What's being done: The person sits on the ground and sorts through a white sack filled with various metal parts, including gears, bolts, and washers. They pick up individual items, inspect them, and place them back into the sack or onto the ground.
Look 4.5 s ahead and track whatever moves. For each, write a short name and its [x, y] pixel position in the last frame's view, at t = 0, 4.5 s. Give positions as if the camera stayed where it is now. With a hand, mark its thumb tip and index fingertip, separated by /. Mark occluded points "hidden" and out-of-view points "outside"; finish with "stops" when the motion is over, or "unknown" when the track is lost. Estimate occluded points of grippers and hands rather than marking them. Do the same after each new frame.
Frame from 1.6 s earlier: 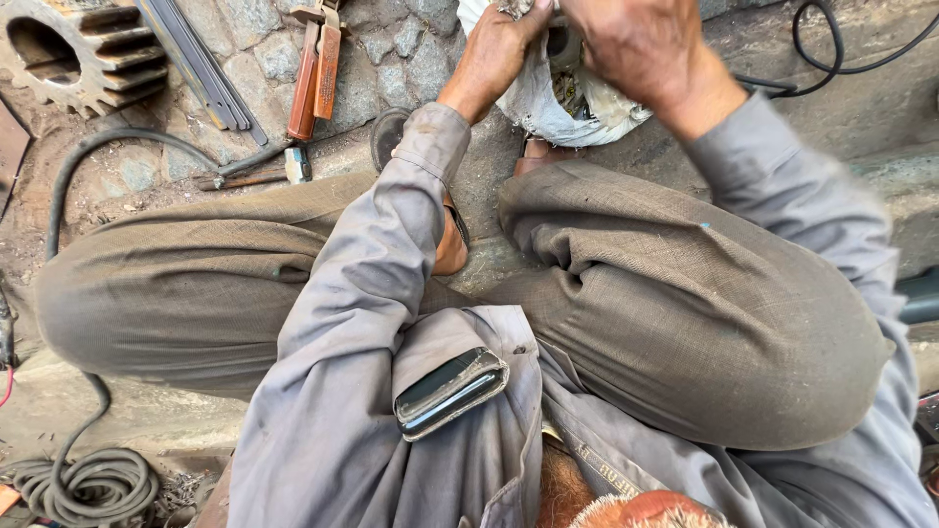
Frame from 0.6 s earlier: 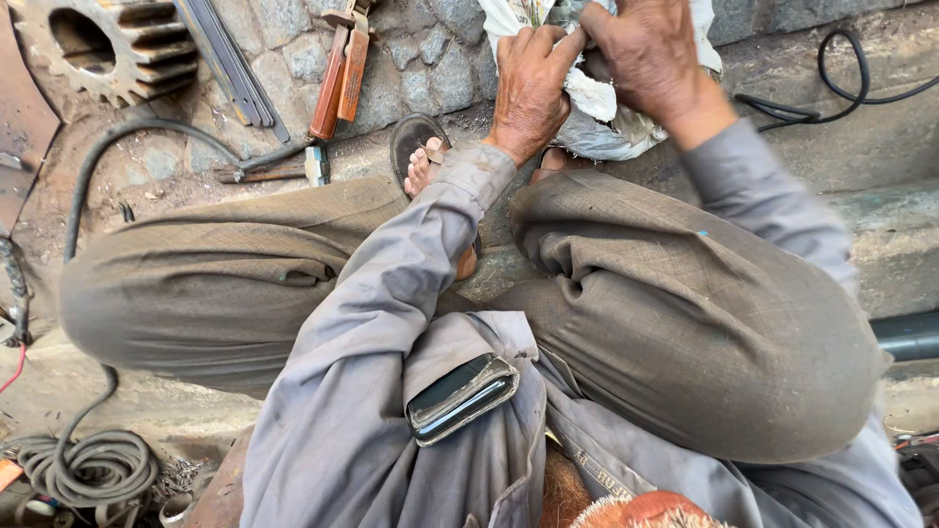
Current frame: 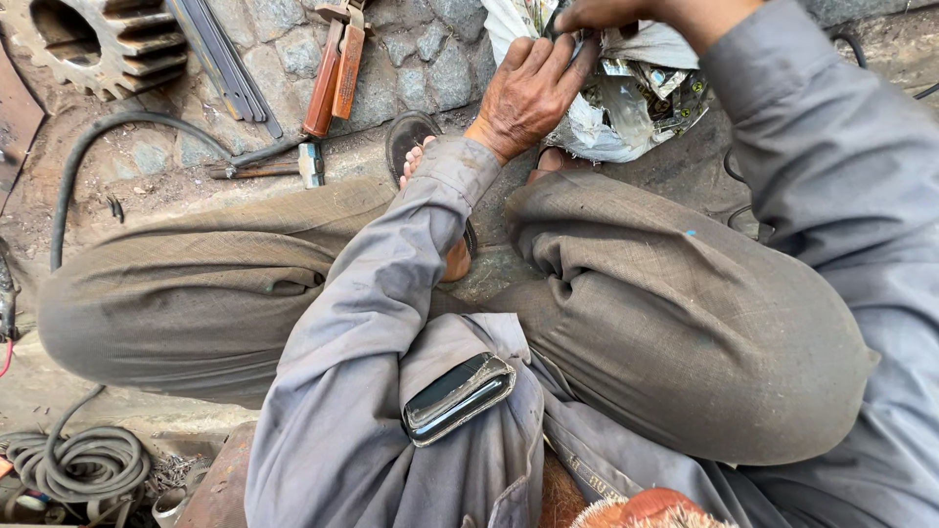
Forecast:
left hand: [568, 77]/[591, 36] [599, 7]/outside

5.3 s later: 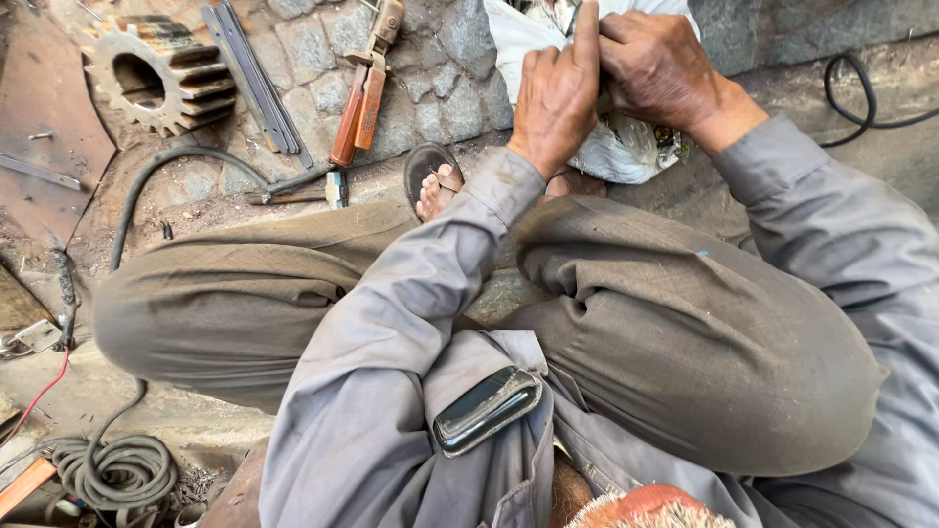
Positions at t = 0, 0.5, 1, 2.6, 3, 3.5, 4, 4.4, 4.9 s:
white sack of metal parts: [602, 95] [619, 104] [610, 85] [571, 81] [565, 76] [563, 78] [576, 86] [587, 73] [576, 70]
left hand: [584, 84]/[582, 2] [575, 73]/[575, 21] [598, 50]/[586, 62] [608, 199]/[672, 149] [652, 165]/[710, 140] [633, 171]/[684, 140] [640, 165]/[667, 144] [582, 158]/[608, 140] [653, 131]/[680, 114]
right hand: [604, 61]/[603, 49] [597, 54]/[592, 44] [599, 50]/[590, 37] [667, 141]/[738, 134] [644, 163]/[674, 151] [634, 188]/[632, 188] [666, 192]/[673, 185] [609, 175]/[614, 164] [622, 226]/[628, 216]

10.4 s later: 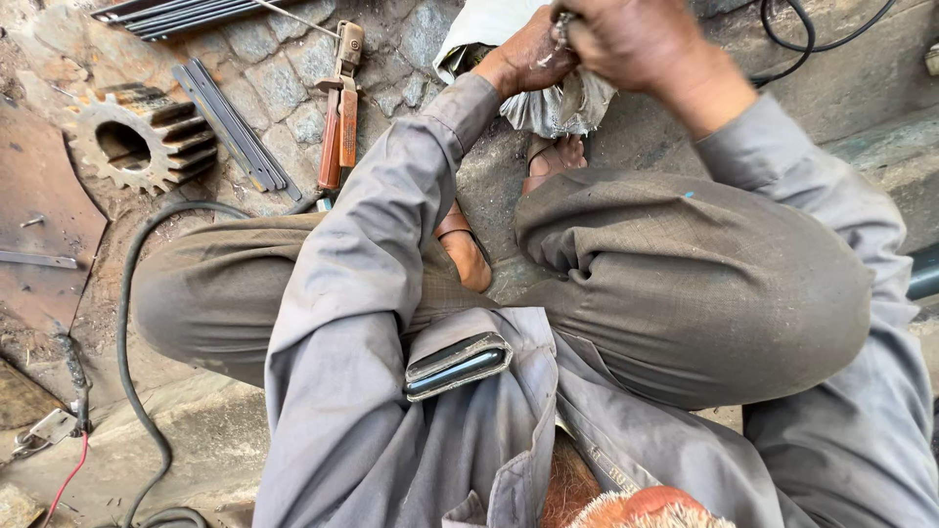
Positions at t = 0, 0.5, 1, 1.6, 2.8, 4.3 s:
white sack of metal parts: [528, 62] [545, 65] [548, 31] [558, 18] [547, 61] [546, 80]
left hand: [614, 51]/[623, 11] [601, 12]/[592, 15] outside [558, 53]/outside [518, 91]/[515, 89] [511, 49]/[511, 67]
right hand: [586, 23]/[576, 15] [622, 26]/[623, 15] [571, 62]/[571, 22] [561, 27]/[562, 8] [653, 22]/[652, 32] [626, 71]/[640, 79]

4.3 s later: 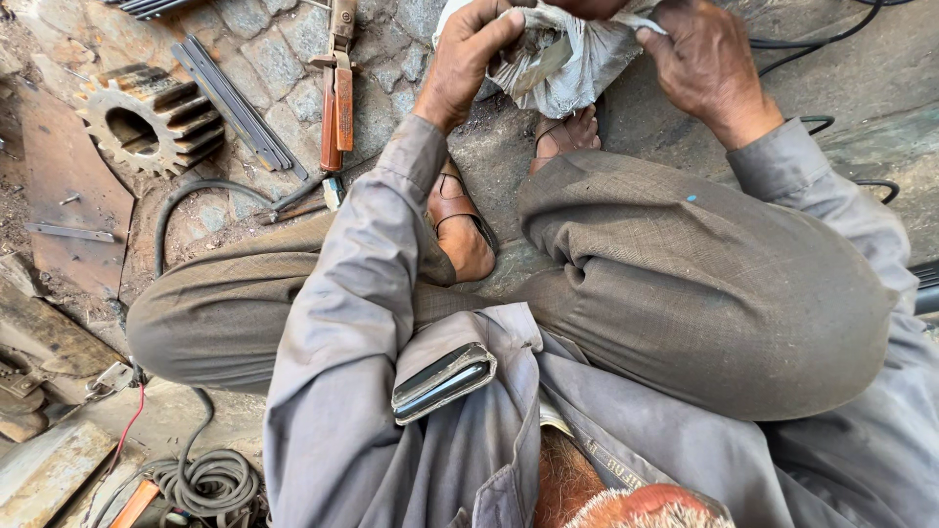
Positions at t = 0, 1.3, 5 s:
white sack of metal parts: [555, 51] [559, 25] [483, 54]
left hand: [514, 19]/[515, 39] outside [481, 15]/outside
right hand: [648, 37]/[664, 46] [639, 1]/outside unknown

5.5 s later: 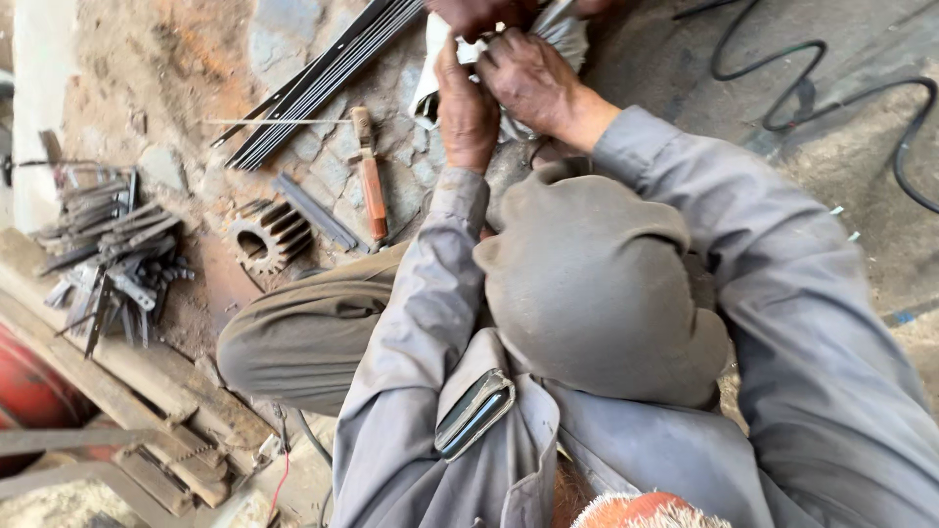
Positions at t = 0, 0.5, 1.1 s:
white sack of metal parts: [491, 70] [478, 47] [469, 52]
left hand: [483, 68]/[449, 21] [497, 44]/[478, 26] [516, 49]/[505, 41]
right hand: [485, 72]/[482, 63] [504, 46]/[501, 41] [489, 39]/[494, 23]

